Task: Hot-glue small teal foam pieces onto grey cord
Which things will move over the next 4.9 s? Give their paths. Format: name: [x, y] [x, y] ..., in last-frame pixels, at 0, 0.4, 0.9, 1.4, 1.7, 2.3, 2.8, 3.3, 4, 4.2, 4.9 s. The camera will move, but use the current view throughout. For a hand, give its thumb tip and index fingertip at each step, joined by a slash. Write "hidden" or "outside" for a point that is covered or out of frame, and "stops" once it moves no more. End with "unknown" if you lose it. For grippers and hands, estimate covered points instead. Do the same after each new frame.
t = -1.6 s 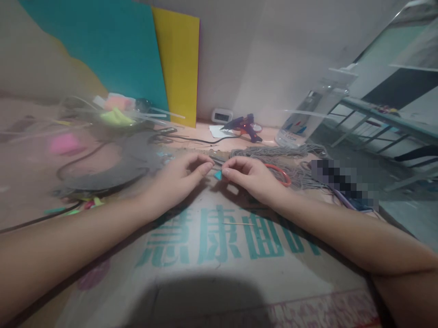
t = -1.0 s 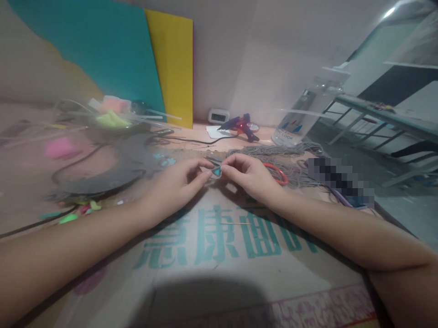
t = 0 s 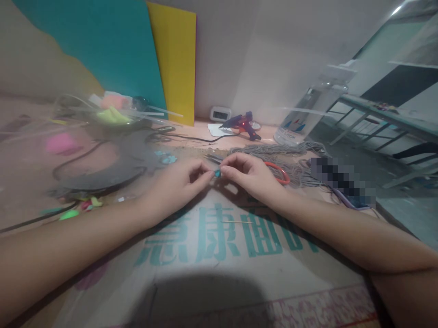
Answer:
left hand: [215, 174]/[212, 182] [216, 177]/[212, 184] [219, 177]/[215, 186] [218, 177]/[212, 192] [215, 179]/[209, 194] [213, 182]/[205, 193] [213, 184]/[204, 196] [216, 174]/[206, 191] [216, 176]/[210, 188] [220, 182]/[217, 184] [216, 174]/[211, 180]
right hand: [219, 168]/[221, 169] [220, 169]/[223, 173] [221, 169]/[224, 176] [223, 166]/[223, 176] [221, 166]/[222, 170] [218, 174]/[219, 176] [218, 173]/[220, 179] [229, 153]/[229, 162] [220, 170]/[219, 170] [223, 166]/[223, 168] [218, 176]/[219, 179]

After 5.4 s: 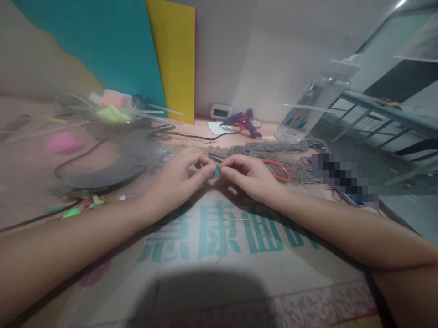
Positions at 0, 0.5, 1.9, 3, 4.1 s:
small teal foam piece: [217, 171] [219, 169] [217, 172] [218, 174] [214, 161]
left hand: [215, 166]/[212, 174] [205, 156]/[208, 155] [210, 162]/[211, 165] [218, 171]/[213, 178] [209, 158]/[205, 167]

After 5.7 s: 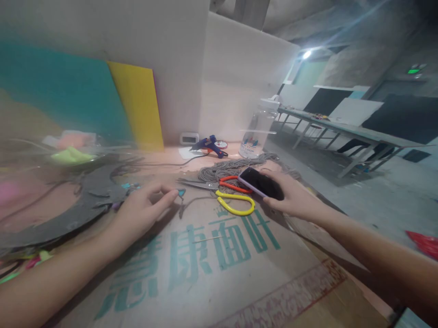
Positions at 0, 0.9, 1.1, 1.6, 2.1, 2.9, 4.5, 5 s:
smartphone in purple case: [261, 184] [247, 211] [247, 211] [247, 211] [242, 206] [235, 201] [267, 179] [282, 179]
right hand: [264, 197]/[257, 173] [260, 206]/[257, 218] [258, 204]/[255, 196] [270, 251]/[277, 231] [262, 238]/[252, 181] [252, 228]/[245, 179] [272, 204]/[278, 164] [287, 200]/[296, 164]

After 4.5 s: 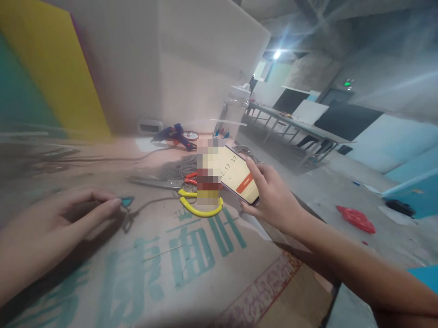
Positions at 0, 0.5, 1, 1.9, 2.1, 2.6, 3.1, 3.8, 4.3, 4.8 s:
small teal foam piece: hidden hidden [129, 203] [128, 198] [131, 200] [131, 200] [130, 203] [129, 201] [120, 192] [122, 191]
smartphone in purple case: [235, 174] [251, 173] [255, 175] [241, 181] stops
length of grey cord: hidden hidden [129, 221] [122, 220] [123, 221] [125, 222] [126, 224] [128, 221] [120, 213] [126, 216]
right hand: [241, 199]/[246, 157] [256, 194]/[264, 157] [256, 189]/[265, 164] [122, 205]/[121, 187] [127, 194]/[134, 197] [126, 195]/[140, 200] [127, 196]/[139, 203] [128, 198]/[138, 204] [131, 195]/[134, 199] [194, 190]/[187, 177]

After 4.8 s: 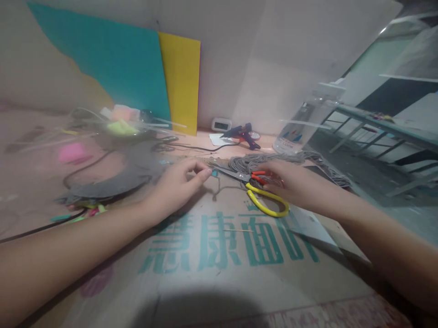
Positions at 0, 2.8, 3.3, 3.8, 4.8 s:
small teal foam piece: [215, 173] [222, 189] [221, 188] [222, 188] [217, 178]
scissors with red and yellow handles: [253, 186] hidden hidden [287, 199] [272, 203]
length of grey cord: [216, 192] [219, 198] [217, 200] [218, 197] [211, 209]
left hand: [212, 171]/[207, 179] [219, 186]/[215, 190] [218, 185]/[213, 189] [218, 185]/[213, 188] [215, 176]/[208, 184]

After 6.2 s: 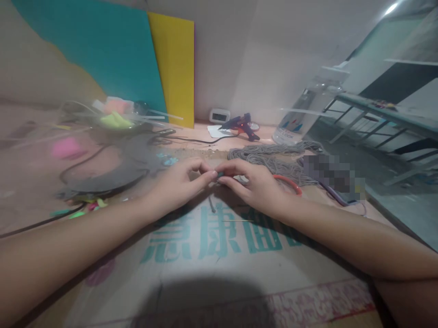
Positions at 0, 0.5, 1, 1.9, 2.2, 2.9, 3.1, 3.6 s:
small teal foam piece: [220, 174] [218, 172] [218, 172] [218, 173] [217, 171] [219, 172] [218, 171] [215, 165]
dark blue hot glue gun: [241, 125] [241, 125] [241, 125] [241, 125] [241, 125] [241, 125] [241, 125] [251, 117]
right hand: [221, 180]/[216, 172] [221, 171]/[221, 176] [222, 167]/[222, 176] [220, 170]/[221, 175] [225, 163]/[223, 176] [261, 134]/[264, 128] [248, 137]/[251, 125] [252, 129]/[257, 124]

